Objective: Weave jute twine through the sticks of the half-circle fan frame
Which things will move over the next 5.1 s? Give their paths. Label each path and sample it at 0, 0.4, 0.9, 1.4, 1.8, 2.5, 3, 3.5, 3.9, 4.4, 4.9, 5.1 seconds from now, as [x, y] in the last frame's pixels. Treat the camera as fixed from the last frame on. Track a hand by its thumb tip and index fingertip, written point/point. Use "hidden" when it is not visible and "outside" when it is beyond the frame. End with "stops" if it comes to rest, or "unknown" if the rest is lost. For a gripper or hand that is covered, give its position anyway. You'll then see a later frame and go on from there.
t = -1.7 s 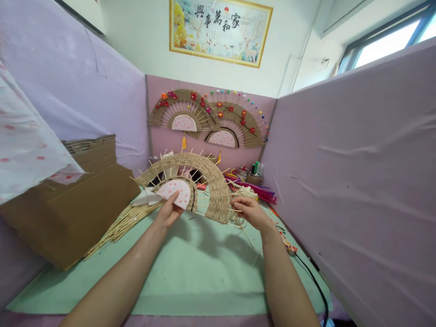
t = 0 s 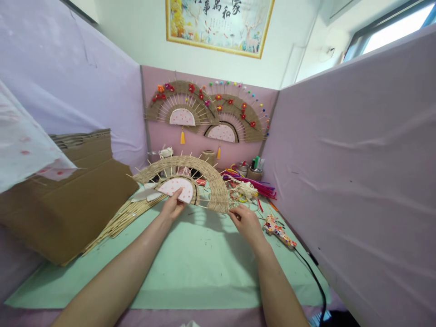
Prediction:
half-circle woven fan frame: [183, 178] [190, 174] [188, 175] [189, 176] [190, 178] [196, 180] [191, 191] [192, 196] [192, 196] [193, 199] stops
left hand: [182, 188]/[180, 183] [189, 184]/[186, 179] [185, 186]/[184, 181] [186, 187]/[185, 181] [186, 188]/[185, 182] [188, 188]/[190, 183] [178, 195]/[181, 191] [177, 198]/[180, 194] [177, 199]/[181, 194] [177, 200]/[181, 195] stops
right hand: [230, 212]/[229, 213] [243, 206]/[240, 203] [239, 207]/[236, 206] [240, 206]/[239, 208] [237, 209]/[237, 211] [233, 213]/[238, 219] [229, 217]/[233, 222] [231, 217]/[232, 220] [232, 215]/[232, 219] [232, 214]/[234, 218] [236, 212]/[235, 214] [235, 213]/[237, 216]

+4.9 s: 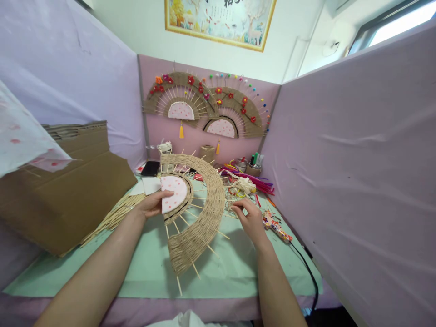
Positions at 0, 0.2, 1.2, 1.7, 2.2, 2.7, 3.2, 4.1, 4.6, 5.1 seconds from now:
half-circle woven fan frame: [191, 196] [192, 197] [186, 200] [183, 199] [182, 198] [183, 199] [182, 198] [184, 205] [188, 212] [183, 207]
left hand: [175, 195]/[179, 189] [175, 196]/[180, 190] [170, 194]/[177, 190] [165, 194]/[175, 190] [164, 194]/[173, 191] [165, 195]/[175, 190] [163, 195]/[174, 190] [166, 199]/[176, 192] [169, 204]/[177, 198] [166, 200]/[174, 195]
right hand: [234, 206]/[233, 208] [233, 207]/[235, 210] [238, 209]/[234, 214] [225, 190]/[228, 196] [230, 177]/[233, 178] [231, 172]/[232, 175] [222, 174]/[225, 177] [228, 173]/[227, 171] [230, 168]/[231, 169] [226, 166]/[225, 167]

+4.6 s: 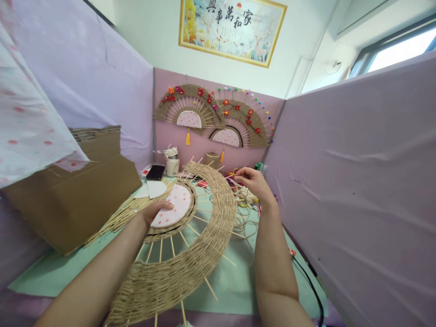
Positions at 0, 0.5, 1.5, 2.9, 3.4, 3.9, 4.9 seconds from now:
half-circle woven fan frame: [191, 218] [188, 212] [190, 218] [204, 229] [202, 222] [204, 228] [188, 218]
loose jute twine strand: [242, 216] [239, 216] [241, 214] [249, 201] [250, 203] [243, 187] [250, 206]
left hand: [174, 209]/[182, 203] [171, 204]/[179, 200] [171, 209]/[180, 207] [188, 214]/[195, 206] [188, 205]/[193, 199] [191, 209]/[196, 207] [185, 192]/[192, 187]
right hand: [236, 177]/[236, 178] [231, 175]/[230, 176] [232, 176]/[230, 177] [237, 180]/[238, 181] [233, 180]/[233, 182] [232, 179]/[232, 182] [246, 178]/[246, 179]

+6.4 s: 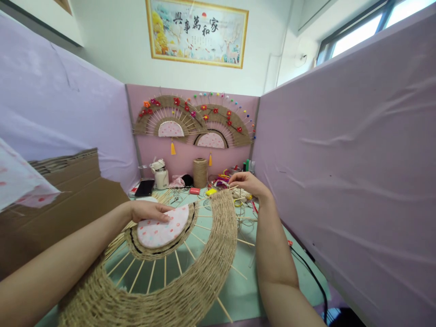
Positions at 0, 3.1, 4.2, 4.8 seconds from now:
half-circle woven fan frame: [181, 243] [191, 252] [188, 242] [183, 240]
loose jute twine strand: [242, 204] hidden [229, 207] [228, 213]
left hand: [169, 221]/[181, 218] [201, 184]/[200, 188] [179, 219]/[181, 216] [173, 216]/[174, 216]
right hand: [230, 185]/[229, 185] [205, 187]/[203, 189] [211, 188]/[209, 191] [207, 183]/[209, 190]

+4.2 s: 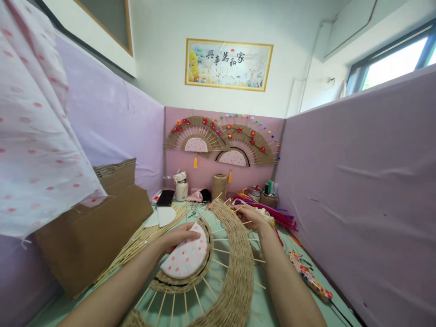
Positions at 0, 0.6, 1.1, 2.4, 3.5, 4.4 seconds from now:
half-circle woven fan frame: [207, 263] [202, 260] [198, 255] hidden [186, 237] [191, 239]
loose jute twine strand: [251, 232] [250, 239] [250, 242] [244, 239] [246, 240] [245, 245]
left hand: [200, 236]/[201, 233] [194, 232]/[194, 231] [189, 227]/[188, 228] unknown
right hand: [233, 207]/[230, 209] [230, 201]/[231, 208] [236, 197]/[224, 211] [228, 198]/[221, 210] [230, 200]/[225, 208] [238, 219]/[231, 221]

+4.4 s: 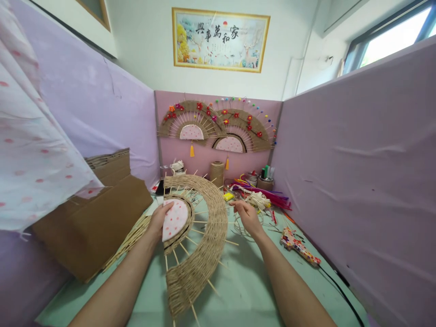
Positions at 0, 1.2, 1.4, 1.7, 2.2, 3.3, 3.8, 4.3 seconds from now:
half-circle woven fan frame: [193, 223] [189, 214] [189, 214] [189, 212] [191, 212] [199, 206] [196, 199] [200, 179]
loose jute twine strand: [244, 225] [240, 227] [239, 227] [236, 228] [234, 229] [242, 228] [247, 226] hidden
left hand: [175, 204]/[174, 204] [169, 204]/[170, 203] [168, 204]/[168, 203] [168, 204]/[167, 203] [169, 205]/[169, 203] [184, 212]/[185, 201] [181, 208]/[185, 200] [193, 193]/[195, 186]
right hand: [237, 202]/[230, 205] [234, 204]/[224, 208] [231, 207]/[226, 213] [230, 214]/[232, 220] [229, 216]/[229, 225] [235, 211]/[232, 216] [245, 204]/[237, 205] unknown

